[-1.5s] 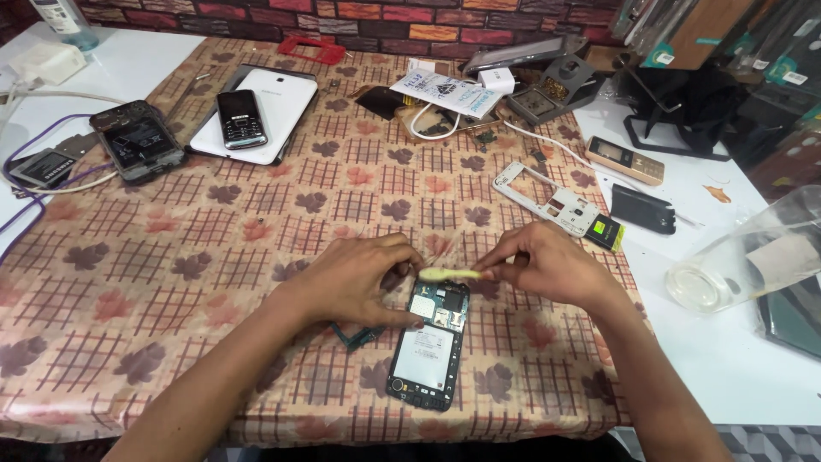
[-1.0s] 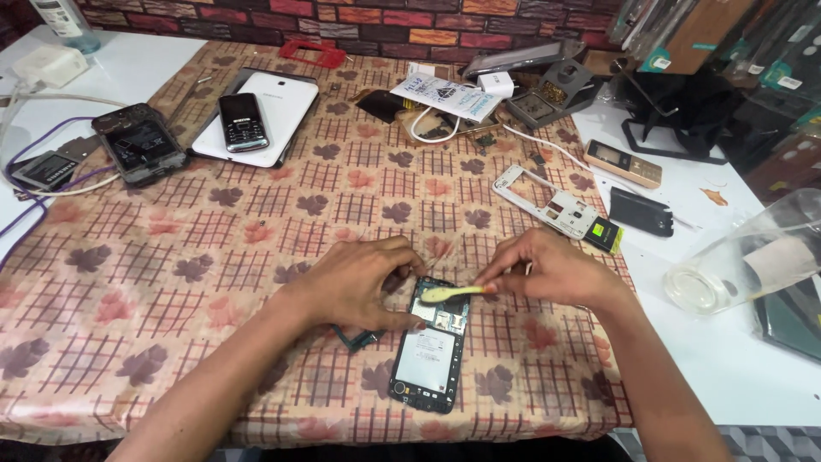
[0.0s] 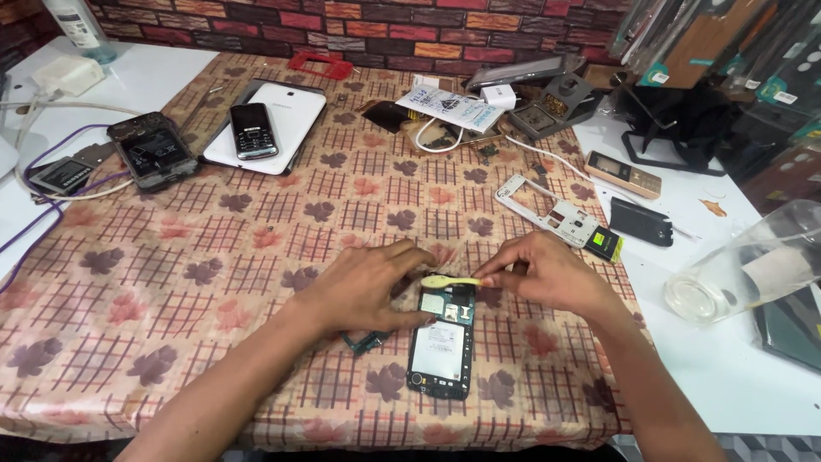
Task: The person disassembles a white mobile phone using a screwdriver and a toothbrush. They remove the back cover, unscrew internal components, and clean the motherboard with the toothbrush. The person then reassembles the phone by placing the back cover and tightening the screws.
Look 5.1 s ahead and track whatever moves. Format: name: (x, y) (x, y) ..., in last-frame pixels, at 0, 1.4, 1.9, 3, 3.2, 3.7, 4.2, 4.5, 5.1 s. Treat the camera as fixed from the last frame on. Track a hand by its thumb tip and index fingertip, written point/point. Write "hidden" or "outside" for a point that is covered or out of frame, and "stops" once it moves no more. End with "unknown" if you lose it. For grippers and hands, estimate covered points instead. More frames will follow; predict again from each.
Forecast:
yellow and orange toothbrush: (494, 281) (493, 302) (504, 289) (518, 293) (522, 297) (532, 289) (535, 288) (537, 272) (532, 279)
left hand: (430, 328)/(423, 273) (426, 303)/(416, 289) (424, 302)/(414, 292) (432, 327)/(432, 275) (433, 326)/(431, 273) (433, 326)/(431, 271) (433, 325)/(424, 271) (432, 326)/(427, 270) (408, 296)/(408, 295)
right hand: (491, 289)/(473, 284) (494, 306)/(474, 299) (506, 291)/(490, 286) (523, 296)/(505, 293) (525, 298)/(508, 295) (538, 294)/(523, 288) (537, 290)/(522, 285) (539, 277)/(523, 270) (534, 282)/(519, 274)

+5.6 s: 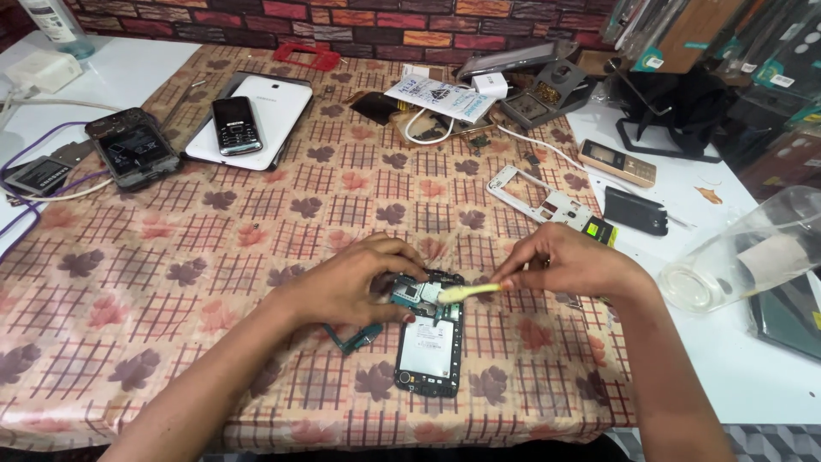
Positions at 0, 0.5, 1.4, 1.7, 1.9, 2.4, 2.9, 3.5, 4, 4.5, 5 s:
yellow and orange toothbrush: (508, 285) (503, 295) (499, 287) (483, 298) (496, 275) (484, 276) (489, 282) (468, 268) (485, 267) (474, 263) (468, 264)
left hand: (407, 324)/(423, 278) (412, 318)/(421, 290) (406, 311)/(432, 298) (405, 311)/(432, 298) (405, 310)/(433, 298) (412, 301)/(437, 246) (403, 311)/(425, 271) (391, 326)/(431, 271) (392, 327)/(434, 265) (396, 328)/(432, 236) (393, 330)/(430, 238)
right hand: (512, 281)/(494, 276) (507, 294)/(492, 289) (502, 288)/(494, 284) (486, 299)/(477, 296) (501, 277)/(492, 271) (489, 277)/(480, 271) (493, 278)/(483, 274) (472, 273)/(461, 265) (483, 268)/(475, 263) (475, 266)/(468, 261) (467, 270)/(459, 263)

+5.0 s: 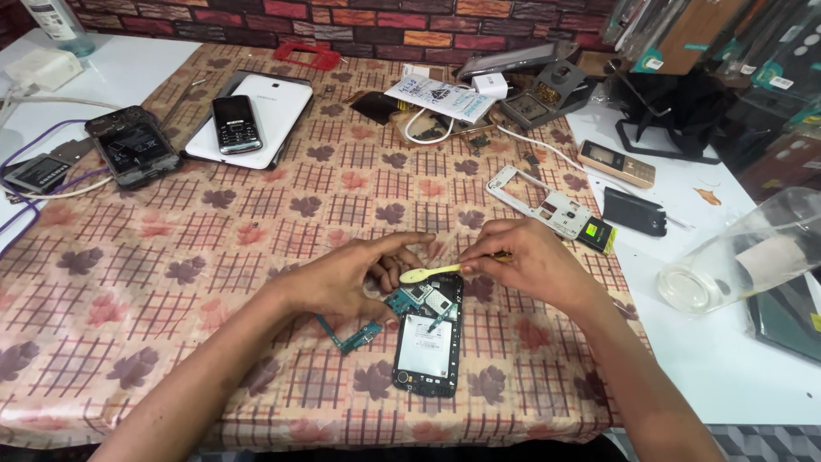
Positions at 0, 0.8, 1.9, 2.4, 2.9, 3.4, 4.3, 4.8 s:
yellow and orange toothbrush: (470, 264) (460, 280) (463, 275) (456, 280) (452, 283) (458, 290) (472, 288) (478, 287)
left hand: (394, 329)/(431, 238) (394, 327)/(434, 234) (370, 307)/(430, 268) (368, 305)/(428, 265) (372, 303)/(431, 266) (373, 302)/(434, 263) (382, 306)/(424, 292) (394, 319)/(421, 293)
right hand: (469, 271)/(461, 263) (463, 275)/(455, 275) (464, 281)/(458, 277) (455, 282)/(450, 275) (453, 283)/(449, 277) (460, 287)/(456, 284) (478, 291)/(470, 285) (486, 288)/(478, 283)

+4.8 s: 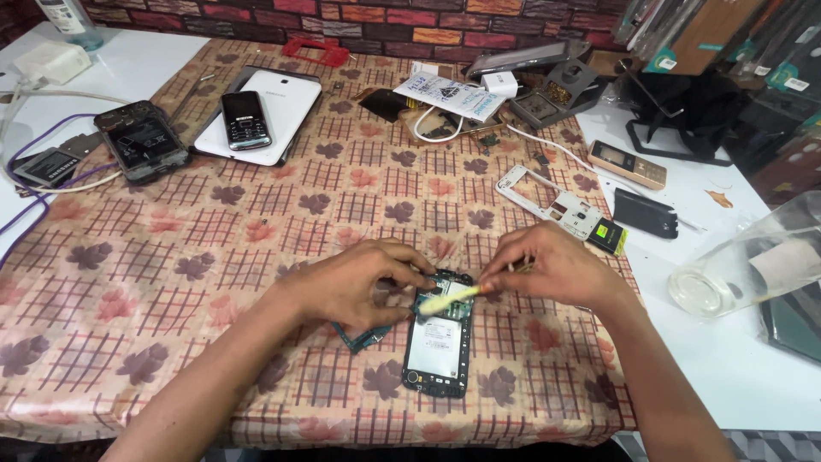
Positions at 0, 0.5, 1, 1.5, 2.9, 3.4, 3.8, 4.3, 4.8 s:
yellow and orange toothbrush: (485, 286) (483, 289) (481, 286) (483, 270) (503, 291) (495, 239) stops
teal phone motherboard with metal shields: (439, 294) (441, 291) (440, 291) (440, 290) (445, 291) (446, 291) (440, 286) (451, 282) (450, 291)
left hand: (400, 317)/(427, 291) (398, 319)/(436, 282) (400, 321)/(434, 280) (400, 321)/(434, 280) (402, 322)/(432, 274) (415, 325)/(430, 275) (404, 282)/(428, 273) (405, 277)/(433, 247) (413, 296)/(430, 267)
right hand: (492, 287)/(485, 282) (488, 292)/(481, 288) (487, 286)/(478, 280) (489, 282)/(478, 275) (503, 280)/(494, 278) (475, 289)/(454, 242) (462, 302)/(453, 293) (474, 270)/(466, 267) (480, 285)/(465, 286)

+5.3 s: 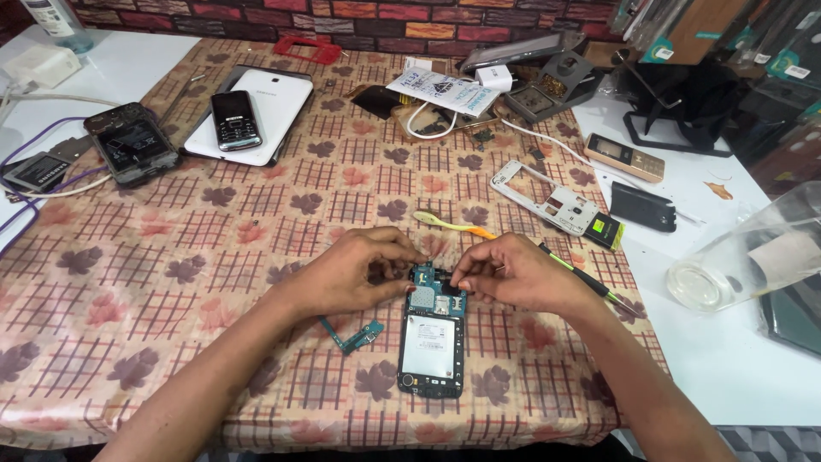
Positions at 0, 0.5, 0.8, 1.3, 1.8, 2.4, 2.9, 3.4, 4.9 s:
opened black smartphone body: (432, 335) (432, 335) (432, 335) (434, 332) (442, 322) (445, 324) (442, 324) (429, 315) (430, 316)
teal phone motherboard with metal shields: (437, 293) (434, 297) (435, 297) (416, 286) stops
L-shaped teal circuit board strip: (351, 340) (351, 340) (351, 340) (368, 323) (382, 307) (424, 316) (477, 312) (484, 352) (474, 356)
left hand: (408, 293)/(424, 266) (410, 320)/(423, 270) (400, 297)/(414, 266) (348, 339)/(353, 329) (361, 331)/(359, 321) (411, 290)/(416, 281) (426, 322)/(442, 289) (411, 307)/(417, 272) (412, 300)/(418, 271)
right hand: (467, 287)/(456, 286) (461, 297)/(455, 286) (449, 293)/(450, 274) (445, 340)/(421, 282) (441, 318)/(423, 275) (433, 323)/(430, 297) (488, 330)/(454, 304) (495, 362)/(448, 333) (489, 376)/(477, 353)

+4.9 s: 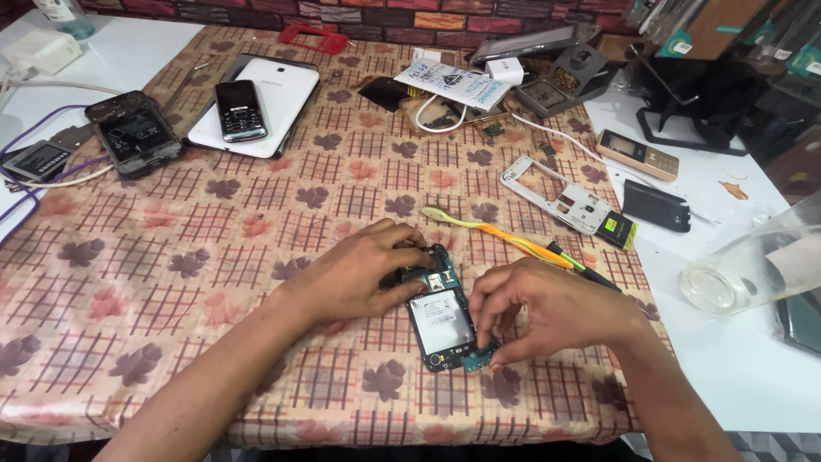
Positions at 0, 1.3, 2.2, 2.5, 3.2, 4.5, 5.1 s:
L-shaped teal circuit board strip: (485, 352) (469, 349) (467, 351) stops
left hand: (421, 293)/(427, 264) (421, 293)/(428, 266) (421, 293)/(428, 268) (421, 293)/(427, 267) (448, 330)/(452, 262) (448, 350)/(464, 257) (409, 251)/(411, 246)
right hand: (500, 372)/(487, 349) (488, 364)/(471, 347) (485, 368)/(466, 350) (485, 371)/(466, 350) (484, 366)/(469, 353) (473, 347)/(457, 339) (572, 215)/(589, 168)

